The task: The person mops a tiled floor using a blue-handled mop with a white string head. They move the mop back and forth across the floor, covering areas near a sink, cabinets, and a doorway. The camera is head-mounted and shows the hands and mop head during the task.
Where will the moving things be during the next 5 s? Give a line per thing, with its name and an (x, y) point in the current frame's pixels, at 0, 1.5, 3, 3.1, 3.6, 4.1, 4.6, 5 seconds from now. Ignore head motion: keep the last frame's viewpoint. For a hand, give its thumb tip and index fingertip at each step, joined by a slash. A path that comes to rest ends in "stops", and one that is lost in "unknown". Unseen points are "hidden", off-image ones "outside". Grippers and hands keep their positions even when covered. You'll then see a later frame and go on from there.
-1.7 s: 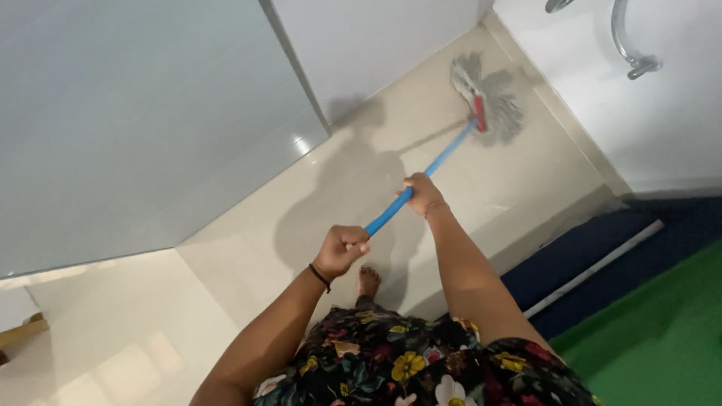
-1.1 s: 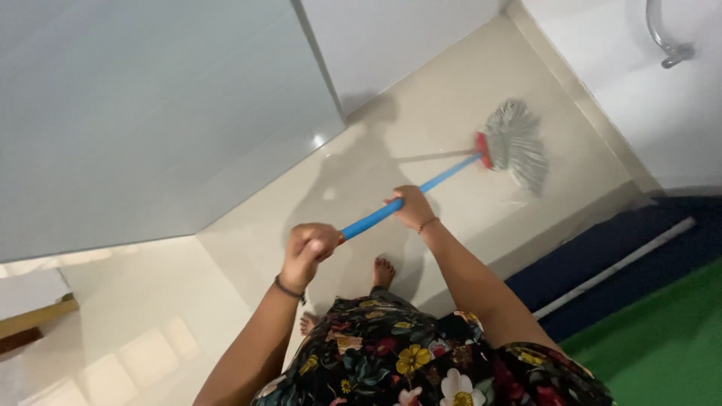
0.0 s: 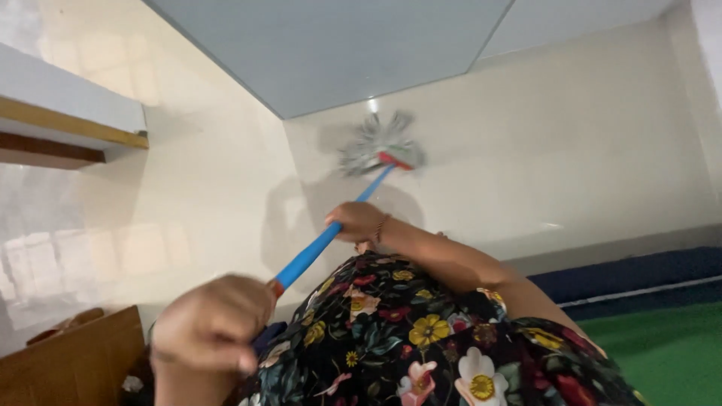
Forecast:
blue-handled string mop: (367, 193) (323, 200) (330, 192) (310, 200) (419, 155) (570, 125) (465, 137) (309, 181)
left hand: (256, 359)/(228, 344) (252, 386)/(247, 381) (349, 364)/(307, 351) (361, 368)/(319, 363) (371, 318)/(345, 314) (502, 175)/(474, 186) (432, 227)/(379, 232) (402, 304)/(349, 312)
right hand: (332, 231)/(346, 233) (309, 257)/(324, 247) (303, 251)/(325, 237) (303, 260)/(319, 244) (369, 214)/(385, 210) (498, 161)/(499, 153) (379, 182)/(402, 189) (301, 236)/(313, 232)

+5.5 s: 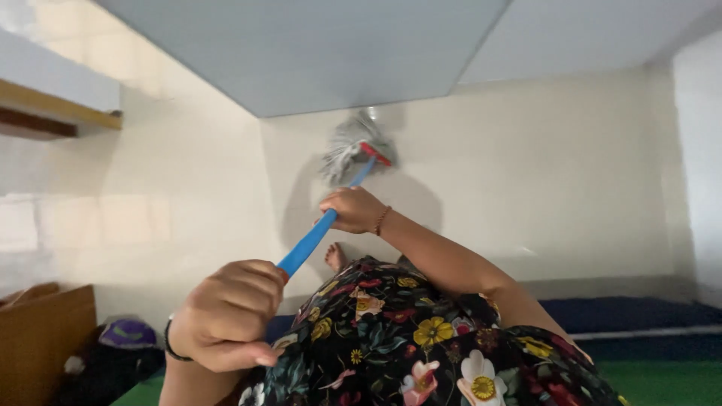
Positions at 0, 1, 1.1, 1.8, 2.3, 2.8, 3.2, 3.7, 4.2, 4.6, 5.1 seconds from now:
blue-handled string mop: (358, 180) (405, 203) (355, 212) (220, 255) (435, 195) (549, 187) (437, 190) (224, 228) (310, 196) (514, 147) (570, 133)
left hand: (275, 356)/(240, 337) (256, 302)/(242, 288) (180, 359)/(171, 336) outside (312, 351)/(287, 332) (441, 242)/(450, 205) (341, 246)/(359, 246) (262, 371)/(250, 355) (282, 362)/(270, 356) (465, 243)/(435, 238) (484, 185)/(494, 188)
right hand: (315, 225)/(341, 222) (343, 225)/(358, 229) (298, 241)/(318, 244) (237, 298)/(252, 287) (376, 231)/(395, 232) (478, 197)/(488, 196) (382, 210)/(383, 206) (240, 271)/(258, 258) (292, 254)/(311, 245) (448, 190)/(449, 190) (495, 164)/(504, 165)

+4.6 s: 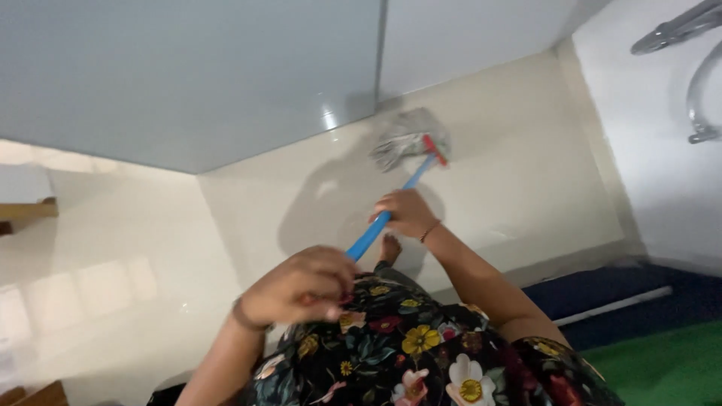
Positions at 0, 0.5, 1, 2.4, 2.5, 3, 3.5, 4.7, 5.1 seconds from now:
blue-handled string mop: (412, 182) (482, 140) (486, 146) (521, 165) (529, 187) (445, 212) (270, 248) (446, 271) (353, 278)
left hand: (346, 318)/(329, 309) (401, 217)/(412, 217) (392, 204)/(410, 207) (413, 201)/(428, 201) (418, 207)/(432, 209) (327, 222)/(338, 233) (21, 357)/(73, 377) (316, 244)/(314, 279) (168, 300)/(186, 335)
right hand: (377, 221)/(378, 221) (429, 177)/(438, 175) (434, 180)/(434, 180) (459, 190)/(466, 191) (464, 204)/(469, 200) (391, 226)/(398, 223) (218, 280)/(239, 276) (390, 267)/(397, 265) (308, 281)/(316, 277)

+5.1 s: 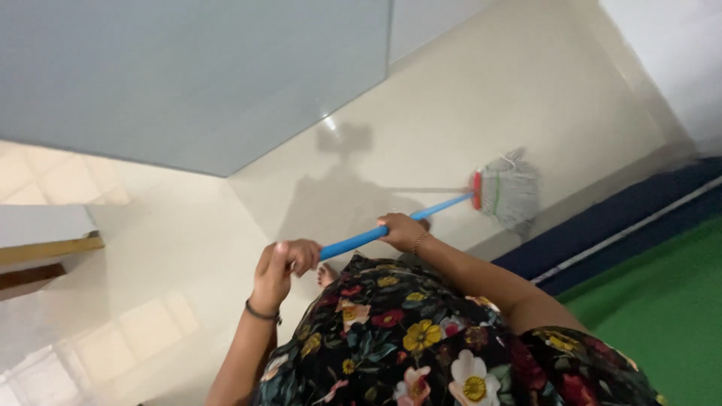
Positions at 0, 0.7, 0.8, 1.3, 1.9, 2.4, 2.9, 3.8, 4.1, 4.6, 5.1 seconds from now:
blue-handled string mop: (430, 211) (221, 283) (242, 269) (295, 227) (396, 254) (264, 238) (324, 283) (141, 297) (261, 303) (286, 315) (413, 267)
left hand: (276, 239)/(294, 277) outside outside (157, 358)/(178, 370) (251, 290)/(252, 320) outside (156, 328)/(157, 354) outside (67, 388)/(82, 396) (113, 374)/(105, 388) (292, 300)/(288, 313)
right hand: (374, 238)/(381, 234) (233, 319)/(245, 308) (249, 307)/(262, 297) (286, 255)/(298, 252) (366, 261)/(367, 254) (265, 273)/(282, 265) (307, 282)/(314, 281) (169, 307)/(189, 306) (262, 301)/(265, 292) (275, 303)/(283, 309) (382, 267)/(379, 263)

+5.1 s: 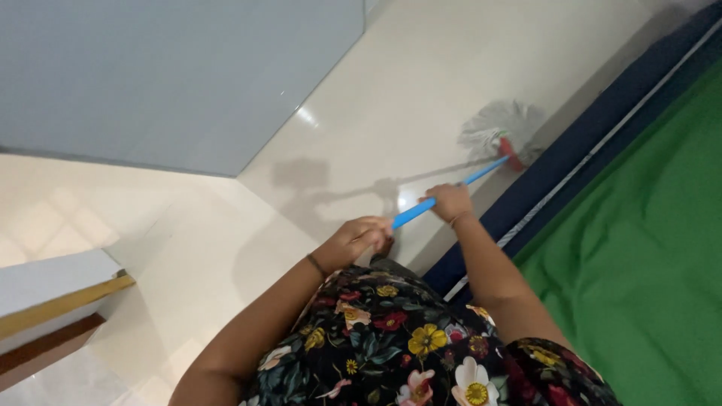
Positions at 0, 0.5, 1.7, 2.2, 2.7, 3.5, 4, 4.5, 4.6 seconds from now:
blue-handled string mop: (474, 177) (468, 167) (178, 374) (332, 300) (376, 235) (374, 171) (206, 263) (20, 358) (18, 354)
left hand: (379, 233)/(378, 250) (397, 238)/(388, 247) outside outside (222, 314)/(252, 324) (299, 295)/(299, 307) outside outside outside
right hand: (431, 202)/(427, 199) (426, 199)/(432, 191) (183, 373)/(202, 366) (317, 300)/(309, 292) (348, 246)/(346, 238) (357, 209)/(362, 201) (214, 293)/(227, 282) (90, 366)/(108, 356) (84, 368)/(106, 354)

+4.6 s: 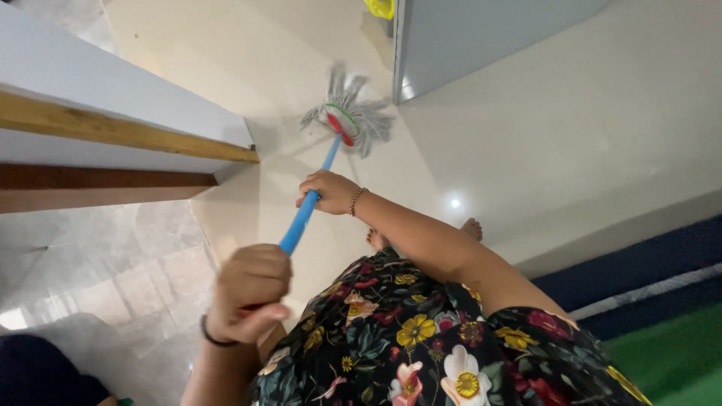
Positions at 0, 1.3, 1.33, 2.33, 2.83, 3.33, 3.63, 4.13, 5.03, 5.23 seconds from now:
blue-handled string mop: (328, 161) (478, 229) (489, 228) (481, 278) (286, 142) (316, 160) (374, 218) (249, 112) (499, 266) (482, 269)
left hand: (289, 312)/(275, 312) (353, 318)/(329, 312) (373, 310)/(348, 307) (391, 345)/(362, 335) (213, 288)/(195, 286) (131, 235)/(139, 246) (204, 200)/(200, 223) (184, 233)/(167, 242) (384, 260)/(368, 279) (376, 278)/(353, 293)
right hand: (297, 208)/(318, 205) (412, 247)/(404, 237) (425, 243)/(418, 234) (424, 271)/(414, 263) (274, 190)/(298, 189) (299, 202)/(306, 204) (357, 237)/(346, 232) (253, 159)/(275, 162) (442, 257)/(445, 253) (429, 253)/(434, 256)

